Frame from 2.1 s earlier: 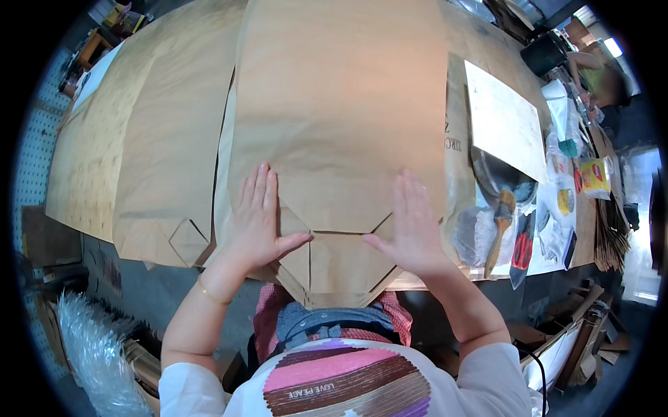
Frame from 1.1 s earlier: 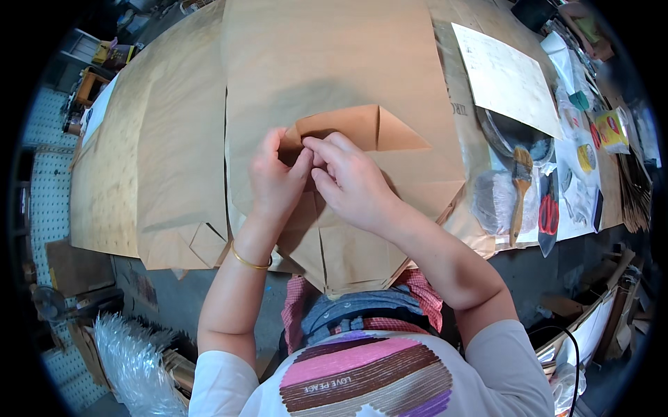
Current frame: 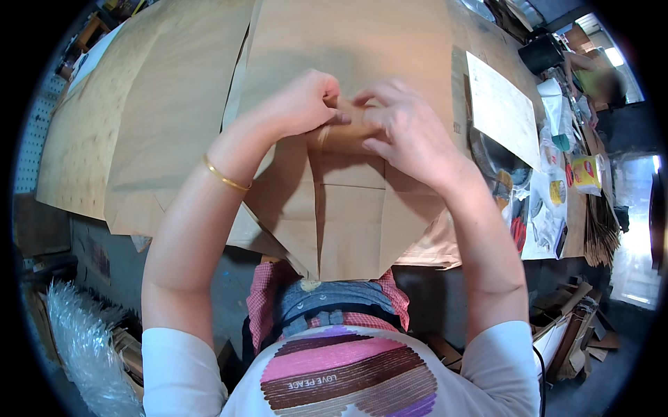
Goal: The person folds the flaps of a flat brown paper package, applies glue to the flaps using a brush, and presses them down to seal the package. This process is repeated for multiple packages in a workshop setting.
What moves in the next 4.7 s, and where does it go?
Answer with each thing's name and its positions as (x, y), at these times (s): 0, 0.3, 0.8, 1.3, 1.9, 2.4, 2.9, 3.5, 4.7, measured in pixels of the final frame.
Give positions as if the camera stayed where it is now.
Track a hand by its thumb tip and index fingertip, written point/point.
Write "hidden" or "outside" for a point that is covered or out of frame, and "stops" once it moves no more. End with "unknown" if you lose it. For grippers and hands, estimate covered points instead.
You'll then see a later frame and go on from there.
brown paper bag: (350, 99) (357, 105) (356, 105) (348, 105) (364, 92) (363, 87) (369, 85) (350, 100) (342, 108)
wooden-handled glue brush: (502, 203) (502, 203) (502, 203) (502, 203) (502, 203) (526, 178) (521, 179) (440, 201) (363, 195)
left hand: (333, 118)/(335, 104) (342, 104)/(340, 99) (328, 210)/(324, 197) (282, 205)/(296, 177) (300, 197)/(289, 173) (261, 225)/(274, 208) (262, 223)/(286, 147) (302, 226)/(312, 125) (297, 228)/(284, 192)
right hand: (366, 136)/(371, 129) (379, 215)/(383, 206) (397, 201)/(389, 176) (412, 237)/(401, 224) (443, 220)/(442, 200) (519, 175)/(519, 178) (512, 185)/(510, 173) (464, 207)/(451, 210) (356, 206)/(348, 185)

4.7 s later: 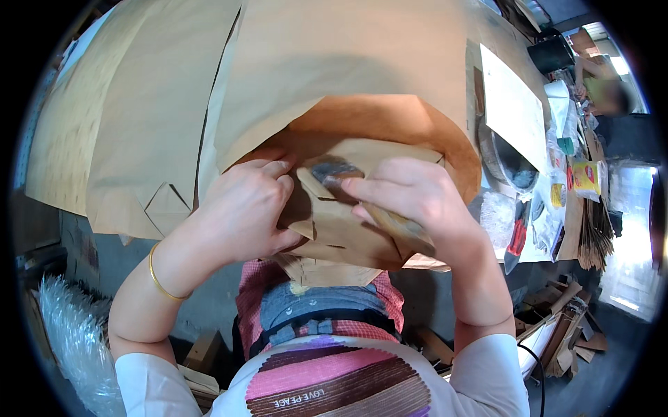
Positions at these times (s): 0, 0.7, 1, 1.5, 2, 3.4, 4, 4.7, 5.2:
brown paper bag: (344, 94) (345, 97) (345, 99) (349, 99) (347, 109) (349, 108) (337, 113) (350, 128) (350, 97)
wooden-handled glue brush: (371, 203) (381, 202) (423, 207) (434, 119) (406, 121) (381, 304) (344, 284) (372, 287) (478, 219)
left hand: (290, 231)/(275, 190) (294, 160)/(283, 158) (297, 152)/(286, 147) (306, 159)/(308, 158) (300, 154)/(288, 112) (306, 175)/(311, 126) (302, 158)/(315, 136) (296, 155)/(311, 134) (297, 164)/(309, 140)
right hand: (359, 211)/(351, 187) (369, 193)/(370, 190) (410, 200)/(415, 200) (465, 147)/(448, 122) (438, 136)/(416, 116) (376, 307)/(372, 296) (354, 296)/(339, 282) (368, 302)/(365, 287) (471, 230)/(478, 212)

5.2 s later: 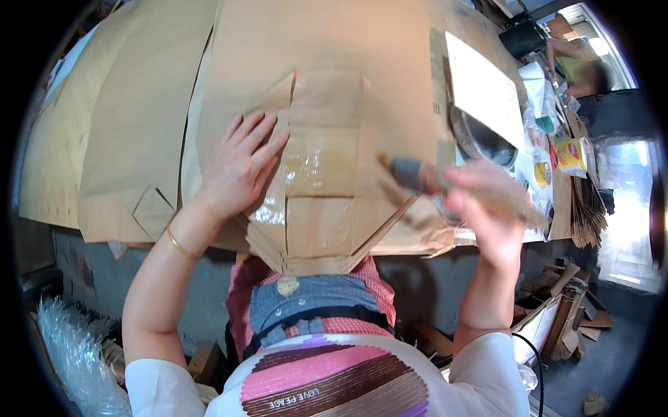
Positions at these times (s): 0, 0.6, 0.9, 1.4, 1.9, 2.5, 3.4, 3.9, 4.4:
brown paper bag: (318, 89) (320, 77) (314, 73) (304, 67) (326, 60) (327, 57) (323, 65) (324, 79) (327, 80)
wooden-handled glue brush: (449, 186) (395, 74) (305, 103) (321, 83) (452, 167) (484, 186) stops
left hand: (273, 156)/(283, 133) (272, 158)/(283, 133) (272, 164)/(266, 142) (277, 160)/(267, 146) (263, 162)/(260, 144) (244, 120)/(249, 98) (240, 143)/(250, 133) (243, 189)/(271, 166) (249, 220)/(261, 202)
right hand: (444, 198)/(450, 181) (383, 71)/(383, 69) (298, 101)/(300, 98) (300, 81)/(305, 83) (449, 173)/(450, 147) (402, 132)/(402, 122) (397, 155)/(396, 147) (404, 197)/(386, 171) (384, 224)/(387, 203)

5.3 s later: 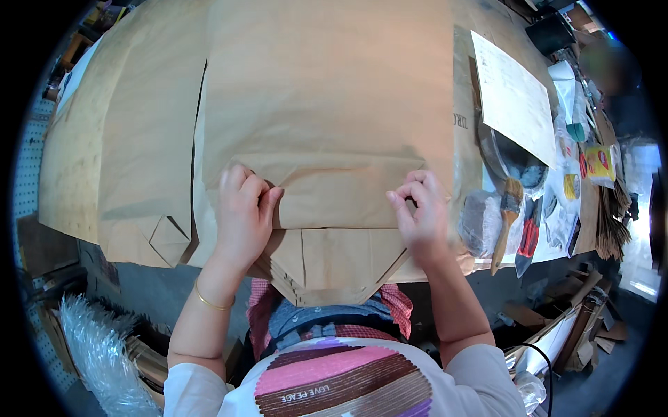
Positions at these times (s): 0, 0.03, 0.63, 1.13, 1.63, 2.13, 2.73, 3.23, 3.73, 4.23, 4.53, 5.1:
brown paper bag: (332, 109) (332, 110) (329, 94) (331, 90) (311, 97) (156, 100) (163, 126) (152, 114) stops
brown paper bag: (334, 261) (334, 261) (334, 261) (334, 261) (334, 261) (334, 261) (334, 261) (325, 95) (330, 114) (333, 113) (334, 108) (336, 116)
left hand: (279, 186)/(262, 197) (280, 185)/(262, 196) (323, 223)/(310, 157) (273, 165)/(224, 122) (352, 218)/(354, 169) (122, 204)/(114, 173) (141, 252)/(139, 230) (252, 155)/(249, 137) (233, 179)/(239, 173) (328, 240)/(323, 178) (275, 221)/(256, 159) (295, 155)/(279, 134)
right hand: (388, 195)/(403, 198) (388, 195)/(403, 198) (322, 225)/(331, 165) (347, 225)/(377, 165) (399, 213)/(450, 156) (380, 174)/(380, 155) (381, 183)/(378, 166) (406, 172)/(419, 156) (430, 175)/(433, 169) (327, 241)/(334, 173) (375, 223)/(398, 165) (306, 188)/(293, 156)

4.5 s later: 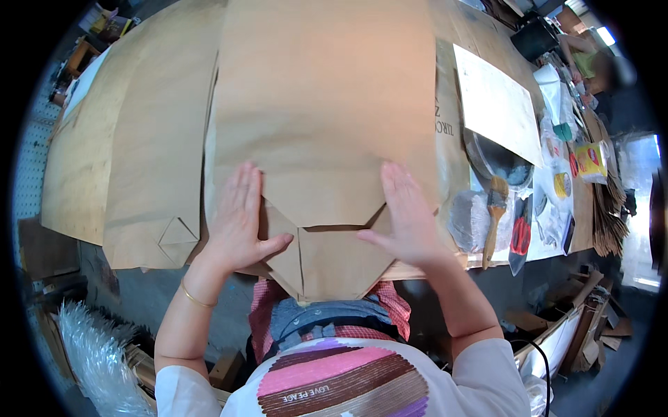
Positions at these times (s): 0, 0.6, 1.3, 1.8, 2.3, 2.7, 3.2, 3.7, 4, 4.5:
brown paper bag: (326, 120) (335, 132) (313, 141) (296, 140) (313, 135) (312, 117) (321, 110) (362, 91) (358, 83) (351, 86)
wooden-handled glue brush: (496, 212) (496, 212) (496, 212) (496, 212) (496, 212) (496, 212) (496, 212) (501, 216) (517, 164) (528, 171)
left hand: (275, 224)/(258, 167) (293, 162)/(279, 143) (264, 162)/(279, 157) (302, 128)/(297, 110) (293, 215)/(296, 195) (260, 220)/(276, 187) (273, 199)/(269, 191) (272, 245)/(270, 207) (265, 248)/(265, 210) (258, 250)/(251, 226)
right hand: (366, 223)/(385, 169) (303, 189)/(291, 161) (280, 185)/(292, 190) (345, 177)/(346, 158) (380, 216)/(365, 187) (409, 218)/(400, 196) (369, 186)/(384, 185) (500, 233)/(498, 217) (506, 158)/(506, 160) (515, 172)/(515, 166)

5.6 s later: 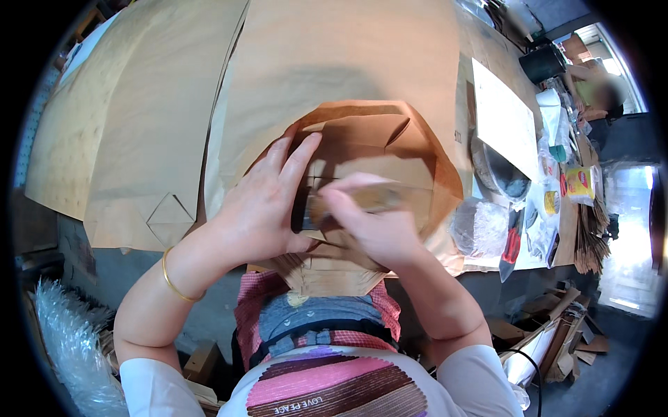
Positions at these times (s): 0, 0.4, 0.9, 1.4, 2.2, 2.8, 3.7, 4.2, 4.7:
wooden-handled glue brush: (350, 201) (432, 219) (364, 196) (407, 199) (454, 193) (404, 131) (408, 262) (371, 319) (340, 295)
left hand: (306, 236)/(313, 133) (304, 228)/(306, 139) (291, 239)/(279, 197) (291, 179)/(287, 179) (296, 162)/(295, 158) (284, 159)/(271, 117) (300, 191)/(301, 140) (296, 180)/(298, 139) (296, 168)/(308, 145)
right hand: (328, 195)/(328, 200) (424, 211)/(427, 212) (362, 210)/(352, 188) (407, 195)/(407, 192) (482, 209)/(477, 180) (429, 145)/(410, 128) (408, 266)/(403, 250) (366, 315)/(356, 298) (355, 302)/(341, 289)

